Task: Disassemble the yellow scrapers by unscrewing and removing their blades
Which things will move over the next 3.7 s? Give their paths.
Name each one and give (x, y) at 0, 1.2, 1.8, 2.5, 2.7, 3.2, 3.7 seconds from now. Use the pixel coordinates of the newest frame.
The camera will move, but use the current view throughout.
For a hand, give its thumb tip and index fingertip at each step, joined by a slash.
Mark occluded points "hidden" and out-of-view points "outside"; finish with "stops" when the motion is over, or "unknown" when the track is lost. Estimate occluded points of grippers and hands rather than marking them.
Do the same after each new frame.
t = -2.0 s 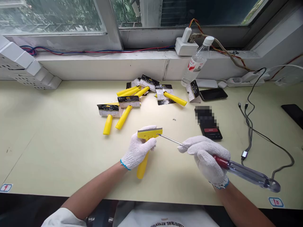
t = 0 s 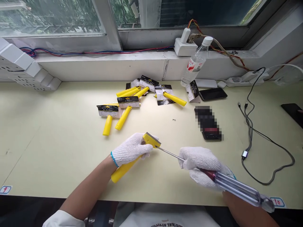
yellow scraper: (137, 155) (138, 146) (135, 143) (133, 141) (131, 140) (129, 139) (128, 142)
screwdriver with clear and red handle: (208, 173) (194, 142) (187, 138) (182, 135) (180, 133) (175, 135) (176, 135)
small metal screw: (156, 146) (150, 132) (147, 130) (144, 128) (142, 127) (140, 127) (140, 126)
left hand: (151, 149)/(147, 157) (147, 137)/(147, 140) (144, 135)/(146, 125) (140, 132)/(142, 123) (139, 131)/(141, 122) (137, 130)/(139, 122) (137, 130)/(137, 134)
right hand: (189, 172)/(189, 175) (194, 144)/(192, 139) (206, 136)/(187, 134) (209, 129)/(185, 132) (203, 128)/(185, 133) (188, 137)/(181, 135) (190, 137)/(184, 134)

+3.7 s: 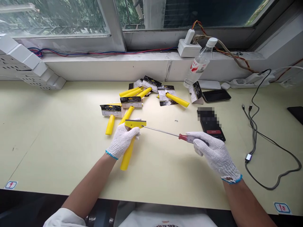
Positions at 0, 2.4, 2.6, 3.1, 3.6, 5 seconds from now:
yellow scraper: (131, 141) (154, 145) (155, 143) (152, 138) (152, 138) (156, 146)
screwdriver with clear and red handle: (179, 136) (205, 138) (206, 138) (199, 133) (196, 137) (206, 139)
small metal screw: (143, 126) (163, 130) (165, 130) (160, 126) (159, 125) (166, 131)
left hand: (140, 130)/(139, 134) (162, 146)/(162, 144) (162, 143)/(158, 146) (158, 139)/(154, 140) (158, 139)/(156, 139) (164, 147)/(161, 147)
right hand: (193, 139)/(186, 135) (227, 134)/(218, 138) (231, 134)/(222, 138) (222, 136)/(218, 133) (212, 141)/(207, 139) (231, 138)/(222, 139)

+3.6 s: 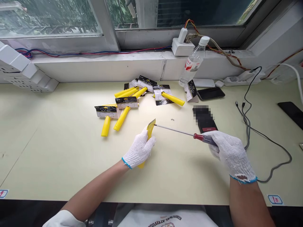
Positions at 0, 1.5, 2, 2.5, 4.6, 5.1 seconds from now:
yellow scraper: (148, 138) (153, 146) stops
screwdriver with clear and red handle: (192, 135) (202, 137) (201, 136) (199, 137) (198, 136) (196, 137)
small metal screw: (155, 125) (162, 131) stops
left hand: (155, 139)/(152, 139) (161, 146)/(158, 147) (161, 147)/(163, 147) (160, 147)/(162, 146) stops
right hand: (207, 139)/(202, 137) (225, 135)/(217, 136) (222, 135)/(215, 136) (218, 134)/(212, 136) (213, 137)/(212, 135) unknown

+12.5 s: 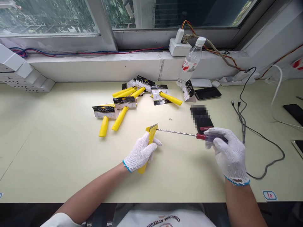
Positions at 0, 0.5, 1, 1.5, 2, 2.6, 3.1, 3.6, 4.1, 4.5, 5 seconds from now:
right hand: (213, 137)/(209, 132) (211, 140)/(207, 137) (221, 130)/(211, 131) (205, 140)/(204, 137) (217, 142)/(215, 132) (216, 138)/(211, 134) (223, 133)/(210, 135) (214, 144)/(215, 137) (209, 134)/(209, 133) (211, 142)/(214, 130) (208, 138)/(209, 135)

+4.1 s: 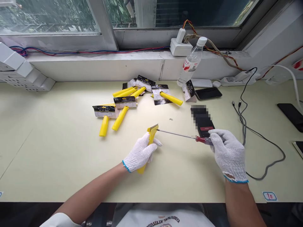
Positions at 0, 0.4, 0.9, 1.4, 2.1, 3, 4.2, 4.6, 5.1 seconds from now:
screwdriver with clear and red handle: (195, 138) (196, 135) (195, 136) (192, 138) (186, 137) (177, 136) stops
small metal screw: (158, 130) (158, 130) (158, 129) (158, 129) (157, 130) (146, 114) (146, 114) (146, 114) hidden
left hand: (156, 146)/(158, 144) (156, 145)/(158, 144) (155, 145)/(158, 144) (155, 146)/(158, 143) (155, 146)/(157, 143) (153, 145)/(156, 143) (153, 143)/(159, 133) stops
right hand: (210, 134)/(210, 133) (212, 142)/(215, 130) (209, 138)/(210, 135) (207, 134)/(202, 136) unknown

